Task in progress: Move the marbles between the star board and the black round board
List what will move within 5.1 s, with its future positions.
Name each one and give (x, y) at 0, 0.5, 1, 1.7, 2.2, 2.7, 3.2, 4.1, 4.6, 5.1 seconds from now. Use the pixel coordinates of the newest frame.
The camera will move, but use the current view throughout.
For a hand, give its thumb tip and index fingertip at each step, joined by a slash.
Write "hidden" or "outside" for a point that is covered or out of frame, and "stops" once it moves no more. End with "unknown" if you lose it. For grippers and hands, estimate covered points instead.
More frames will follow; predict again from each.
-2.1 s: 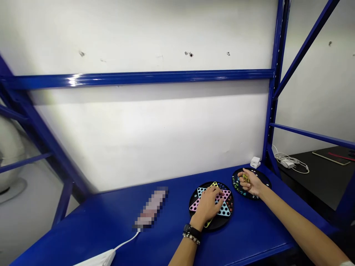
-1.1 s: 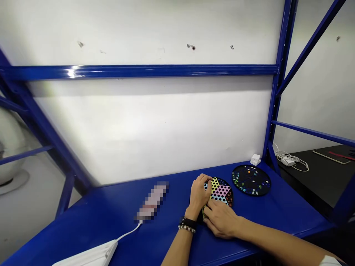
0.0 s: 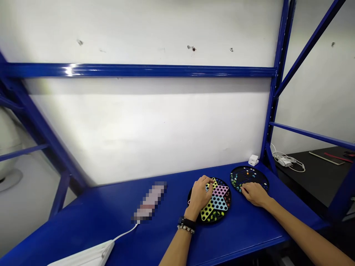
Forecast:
left hand: (210, 183)/(214, 185) (211, 184)/(215, 186) (211, 185)/(215, 187) (212, 187)/(216, 188) (213, 187)/(217, 189) (213, 188)/(217, 190) stops
right hand: (242, 187)/(245, 193) (240, 179)/(249, 187) (236, 176)/(238, 181) (232, 178)/(236, 181) (233, 179)/(238, 184) (240, 169)/(246, 175) (249, 166)/(248, 170) (240, 183)/(245, 190) (241, 164)/(243, 173) (230, 174)/(233, 175)

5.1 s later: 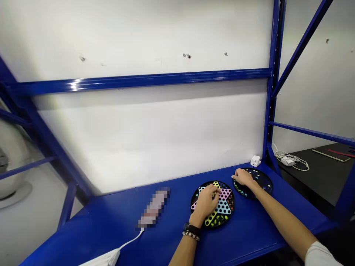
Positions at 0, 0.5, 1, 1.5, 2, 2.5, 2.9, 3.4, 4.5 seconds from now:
left hand: (217, 193)/(221, 195) (218, 193)/(222, 196) (218, 194)/(222, 196) (218, 193)/(222, 195) (217, 193)/(221, 195) (217, 193)/(221, 195) (217, 192)/(221, 194) (206, 183)/(208, 181) (211, 185)/(214, 184)
right hand: (233, 176)/(237, 177) (233, 176)/(237, 177) (235, 178)/(235, 176) (239, 169)/(238, 172) (238, 168)/(241, 173) (235, 181)/(236, 182) (232, 178)/(233, 179) (207, 184)/(207, 182) unknown

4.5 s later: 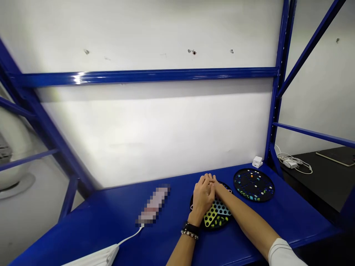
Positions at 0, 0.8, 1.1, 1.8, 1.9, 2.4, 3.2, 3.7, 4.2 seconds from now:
left hand: (212, 185)/(214, 184) (215, 186)/(218, 187) (215, 186)/(218, 187) (216, 185)/(218, 187) (216, 186)/(218, 187) (216, 186)/(219, 188) (216, 188)/(219, 189) (217, 188)/(220, 190) (212, 185)/(215, 186)

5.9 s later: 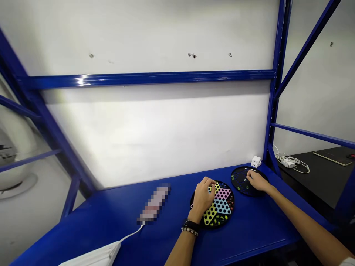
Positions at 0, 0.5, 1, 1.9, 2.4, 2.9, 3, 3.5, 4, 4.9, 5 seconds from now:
handful of blue marbles: (251, 178) (244, 177) (216, 186) hidden hidden hidden hidden hidden hidden hidden hidden
left hand: (213, 185)/(216, 186) (208, 181)/(211, 181) (202, 180)/(205, 178) (206, 181)/(209, 181) (208, 181)/(211, 181) (208, 181)/(212, 181) (208, 182)/(212, 181) (207, 180)/(210, 181) (183, 178)/(186, 178) (186, 176)/(190, 176) (188, 176)/(192, 176)
right hand: (247, 176)/(248, 178) (238, 177)/(239, 177) (215, 184)/(214, 186) (250, 173)/(251, 175) (241, 175)/(242, 177) unknown

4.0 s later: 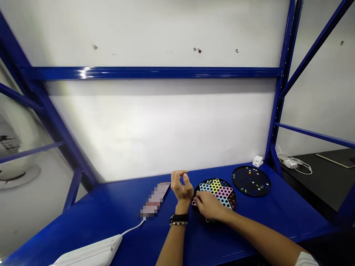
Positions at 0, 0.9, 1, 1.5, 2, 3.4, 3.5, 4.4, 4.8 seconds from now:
left hand: (185, 174)/(188, 174) (188, 173)/(191, 173) (190, 172)/(193, 173) (198, 174)/(200, 174) stops
right hand: (194, 199)/(197, 205) (214, 185)/(210, 181) (226, 183)/(223, 179) (256, 184)/(251, 184) (236, 186)/(236, 187) (236, 170)/(235, 176) (233, 175)/(234, 180) (233, 186)/(238, 195) (250, 168)/(251, 171)

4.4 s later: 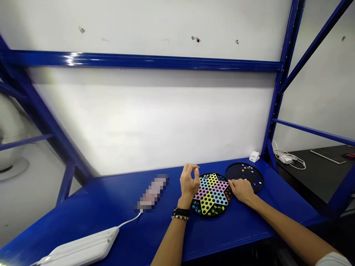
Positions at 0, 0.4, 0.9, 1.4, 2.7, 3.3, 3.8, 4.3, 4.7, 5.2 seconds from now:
black round board with printed reverse: (245, 178) (245, 178) (245, 178) (245, 178) (245, 178) (245, 178) (245, 178) (243, 170) (241, 163) (211, 194)
left hand: (196, 168)/(199, 170) (196, 168)/(199, 170) (197, 169)/(199, 171) (197, 169)/(200, 171) (184, 169)/(189, 170) (185, 168)/(190, 170) (194, 178)/(196, 177) (196, 180)/(195, 184) (194, 171)/(194, 174) (189, 167)/(196, 173)
right hand: (229, 181)/(233, 189) (246, 163)/(247, 166) (242, 165)/(244, 167) unknown

